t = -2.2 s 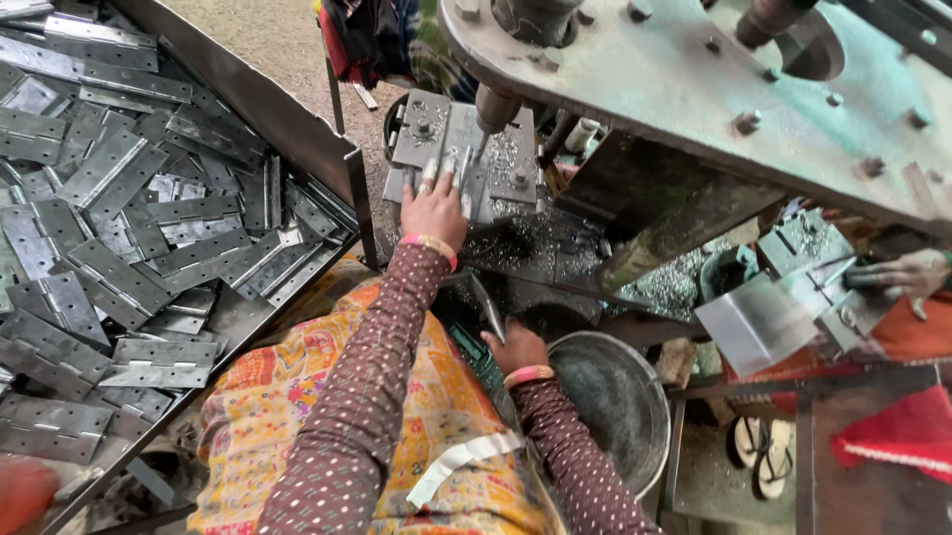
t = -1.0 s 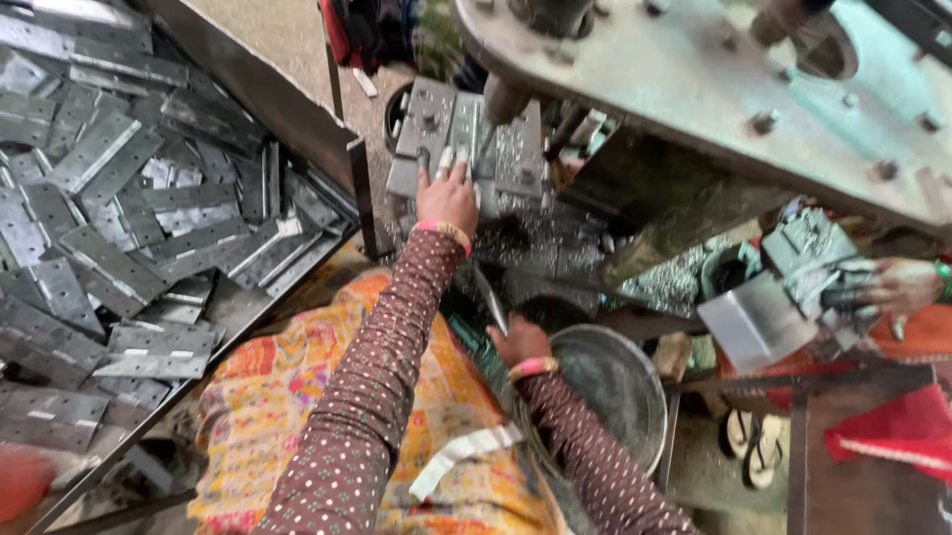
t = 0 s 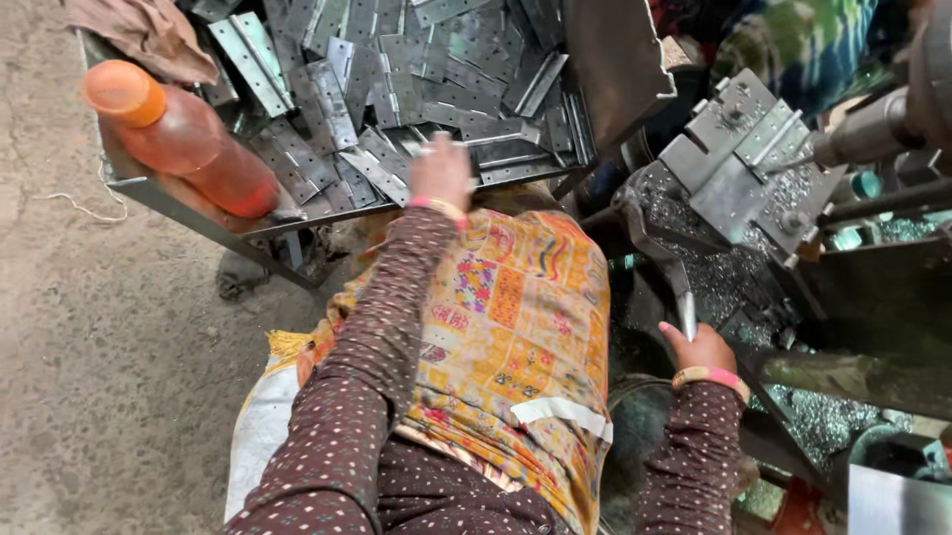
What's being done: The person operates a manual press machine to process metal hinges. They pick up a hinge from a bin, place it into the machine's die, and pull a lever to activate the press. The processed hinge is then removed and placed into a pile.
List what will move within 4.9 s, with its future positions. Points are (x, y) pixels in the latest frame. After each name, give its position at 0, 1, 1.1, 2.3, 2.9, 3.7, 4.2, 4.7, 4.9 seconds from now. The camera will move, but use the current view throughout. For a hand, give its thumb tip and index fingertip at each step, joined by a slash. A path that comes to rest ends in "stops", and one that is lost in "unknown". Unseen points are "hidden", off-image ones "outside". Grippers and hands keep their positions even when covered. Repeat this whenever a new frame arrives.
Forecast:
metal press lever: (680, 290) (670, 291) (676, 290) (655, 304) (642, 305) (663, 297) (655, 303) (708, 297) (705, 291)
steel hinge: (384, 166) (660, 116) (715, 141) (752, 158) (756, 147) (775, 139) (779, 140) (745, 232) (768, 188)
left hand: (457, 166)/(455, 159) (655, 121)/(667, 90) (715, 175)/(710, 137) (730, 189)/(729, 173) (727, 191)/(723, 181) (727, 177)/(716, 174) (735, 175)/(724, 174) (718, 240)/(721, 229) (773, 204)/(760, 194)
right hand: (664, 325)/(686, 339) (651, 316)/(673, 329) (655, 314)/(678, 328) (637, 322)/(655, 335) (626, 328)/(641, 341) (645, 327)/(663, 338) (636, 322)/(654, 337) (749, 282)/(772, 297) (741, 284)/(766, 298)

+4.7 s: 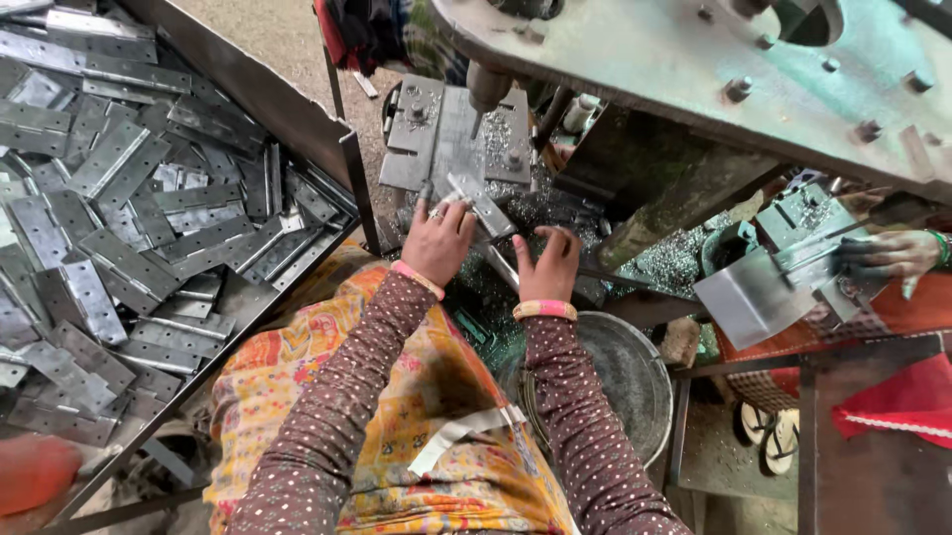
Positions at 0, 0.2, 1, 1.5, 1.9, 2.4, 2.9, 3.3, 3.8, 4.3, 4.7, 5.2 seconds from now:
metal press lever: (501, 266) (496, 263) (492, 291) (492, 276) (499, 265) (496, 268) (496, 291) (500, 276) (510, 276) (493, 267) (494, 265) (493, 286)
steel hinge: (479, 205) (466, 164) (457, 162) (459, 150) (461, 139) (461, 130) (446, 118) (455, 121) (455, 121) (455, 121) (455, 121) (458, 91)
steel hinge: (67, 374) (67, 374) (67, 374) (67, 374) (67, 374) (67, 374) (67, 374) (67, 374) (82, 361) (339, 160) (448, 184) (454, 157)
left hand: (470, 222)/(466, 213) (483, 171)/(468, 170) (456, 191)/(451, 182) (468, 172)/(455, 165) (462, 180)/(458, 176) (462, 178)/(461, 173) (451, 189)/(448, 180) (136, 323)/(87, 310) (90, 380)/(78, 383) (332, 166)/(324, 150) (459, 217)/(453, 196) (454, 200)/(449, 190)
right hand: (516, 235)/(542, 232) (513, 240)/(538, 236) (490, 319)/(514, 310) (496, 311)/(518, 302) (501, 297)/(528, 288) (496, 306)/(523, 292) (492, 319)/(516, 312) (503, 308)/(533, 301) (512, 308)/(539, 301) (494, 297)/(519, 292) (493, 299)/(519, 289) (490, 317)/(513, 310)

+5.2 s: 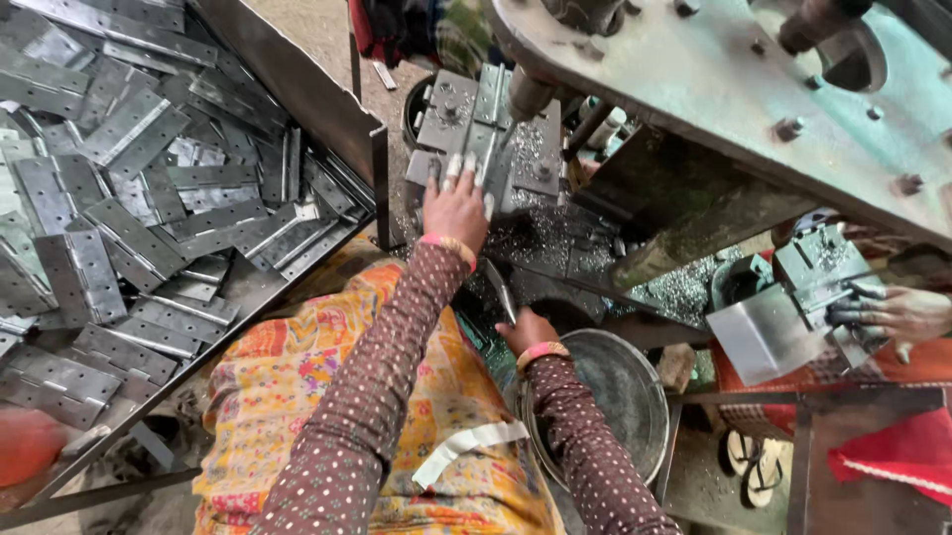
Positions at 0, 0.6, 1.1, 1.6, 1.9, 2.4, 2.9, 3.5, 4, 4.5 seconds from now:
metal press lever: (501, 293) (505, 288) (503, 290) (500, 297) (505, 272) (511, 277) (511, 282) (501, 276) (502, 292) (499, 297)
steel hinge: (482, 160) (485, 146) (491, 129) (491, 113) (482, 152) (496, 174) (486, 192) (484, 170) (488, 166) (487, 151)
left hand: (477, 203)/(472, 192) (480, 194)/(477, 179) (484, 180)/(482, 181) (479, 169)/(483, 162) (480, 212)/(472, 204) (515, 186)/(501, 185) (487, 225)/(473, 195) (479, 205)/(474, 193) (477, 202)/(472, 195) (482, 195)/(474, 190)
right hand: (496, 323)/(519, 318) (500, 317)/(525, 312) (501, 324)/(525, 320) (493, 333)/(515, 333) (518, 264)/(543, 267) (530, 255)/(561, 252) (518, 270)/(545, 265) (500, 309)/(525, 295) (498, 320)/(518, 316) (494, 330)/(513, 328)

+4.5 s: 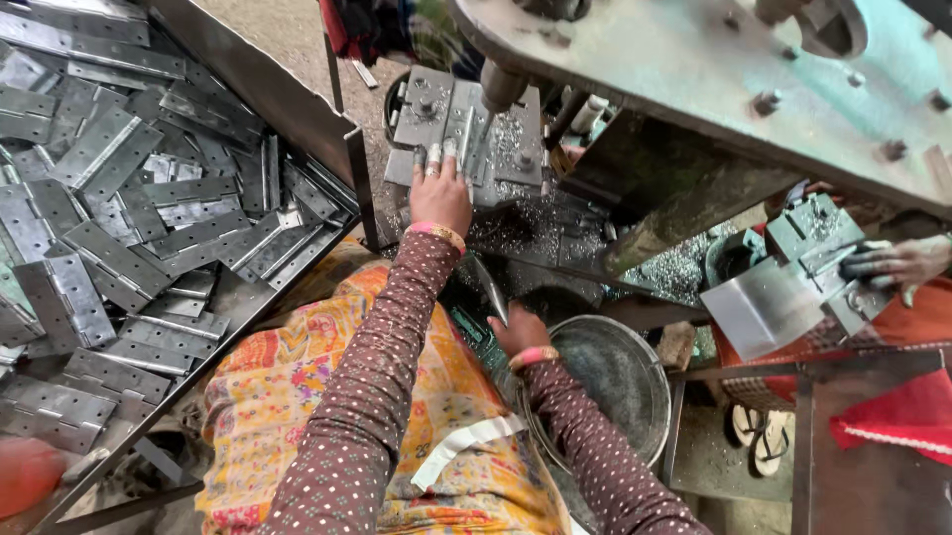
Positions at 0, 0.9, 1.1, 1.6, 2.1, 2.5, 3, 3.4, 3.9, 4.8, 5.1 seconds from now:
metal press lever: (491, 291) (494, 276) (493, 289) (531, 250) (531, 250) (531, 250) (531, 250) (531, 250) (545, 242) (498, 287) (497, 293)
steel hinge: (461, 146) (464, 114) (467, 105) (486, 123) stops
steel hinge: hidden hidden hidden hidden hidden hidden hidden hidden (103, 305) (470, 206) (469, 191)
left hand: (463, 191)/(455, 186) (464, 163)/(459, 169) (465, 158)/(461, 157) (375, 313)/(373, 289) (355, 301)/(347, 283) (378, 320)/(366, 300) (266, 270)/(244, 252) (160, 313)/(83, 289) (116, 314)/(87, 306) (485, 245)/(472, 216) (468, 217)/(463, 207)
right hand: (489, 325)/(508, 321) (496, 312)/(522, 303) (490, 324)/(512, 322) (587, 316)/(664, 274) (596, 530)/(653, 477) outside/(604, 482) (549, 494)/(590, 438) (545, 371)/(593, 322) (526, 241)/(556, 213) (503, 321)/(524, 304) (501, 327)/(522, 313)

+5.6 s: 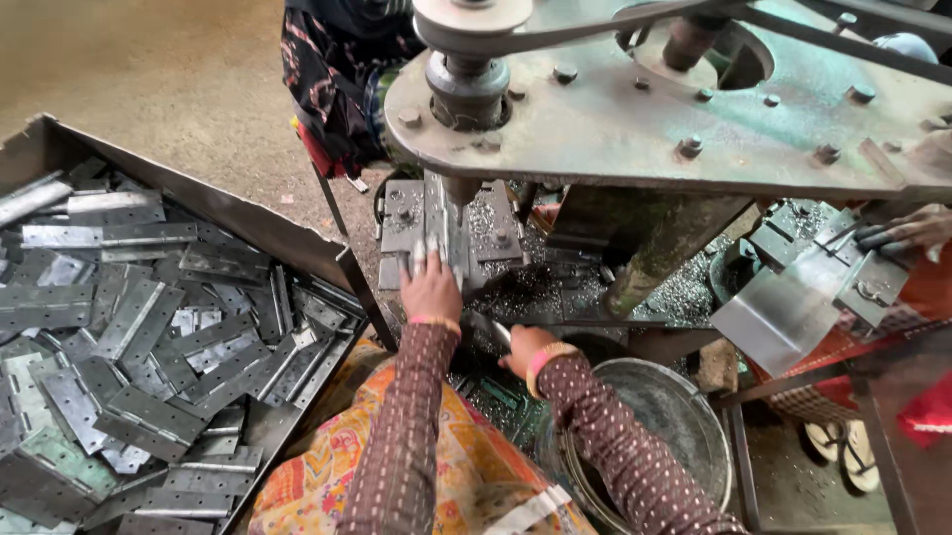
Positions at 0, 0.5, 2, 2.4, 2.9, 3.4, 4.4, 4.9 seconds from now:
metal press lever: (497, 331) (496, 344) (503, 353) (502, 346) (498, 345) (492, 343) (498, 350) (503, 360)
steel hinge: (445, 247) (442, 240) (473, 306) (411, 261) (442, 261) (441, 265) (438, 237) (443, 223)
left hand: (450, 276)/(443, 266) (447, 270)/(442, 254) (470, 323)/(461, 317) (451, 285)/(446, 260) (454, 294)/(446, 278) (453, 292)/(444, 287) (447, 285)/(445, 277) (452, 268)/(448, 260)
right hand: (504, 363)/(521, 346) (509, 376)/(526, 360) (518, 316)/(546, 298) (517, 317)/(547, 301) (502, 334)/(532, 316) (495, 377)/(515, 351) (506, 390)/(523, 378) (505, 386)/(524, 375)

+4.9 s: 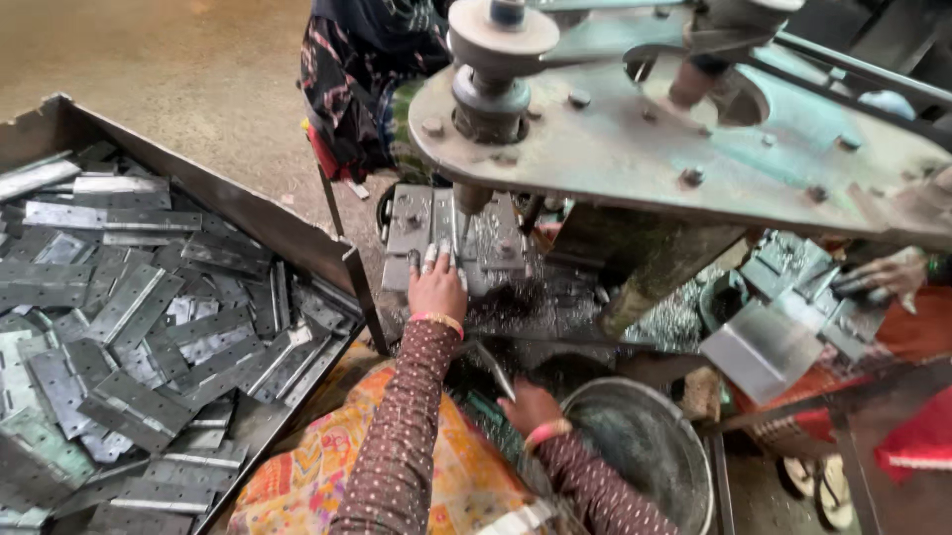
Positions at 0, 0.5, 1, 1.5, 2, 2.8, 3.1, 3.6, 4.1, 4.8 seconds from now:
metal press lever: (495, 372) (499, 382) (529, 348) (524, 347) (504, 350) (499, 376) (497, 365) (501, 371) (498, 386) (498, 372)
steel hinge: (449, 230) (453, 220) (446, 213) (446, 213) (446, 213) (451, 208) (451, 211) hidden hidden hidden
steel hinge: (135, 410) (135, 410) (135, 410) (119, 394) (255, 336) (455, 265) (455, 270) (453, 245) (451, 238) (451, 222)
left hand: (453, 275)/(449, 267) (457, 259)/(454, 259) (265, 353)/(241, 349) (166, 396)/(129, 389) (275, 340)/(254, 322) (455, 282)/(450, 273) (453, 297)/(449, 274) (452, 283)/(446, 272) (458, 284)/(455, 277) (453, 260)/(447, 260)
right hand: (496, 398)/(515, 387) (503, 408)/(520, 390) (528, 376)/(556, 370) (526, 378)/(552, 372) (507, 386)/(529, 369) (501, 403)/(522, 396) (500, 397)/(521, 383) (506, 404)/(524, 396) (500, 411)/(517, 400) (496, 398)/(520, 387)

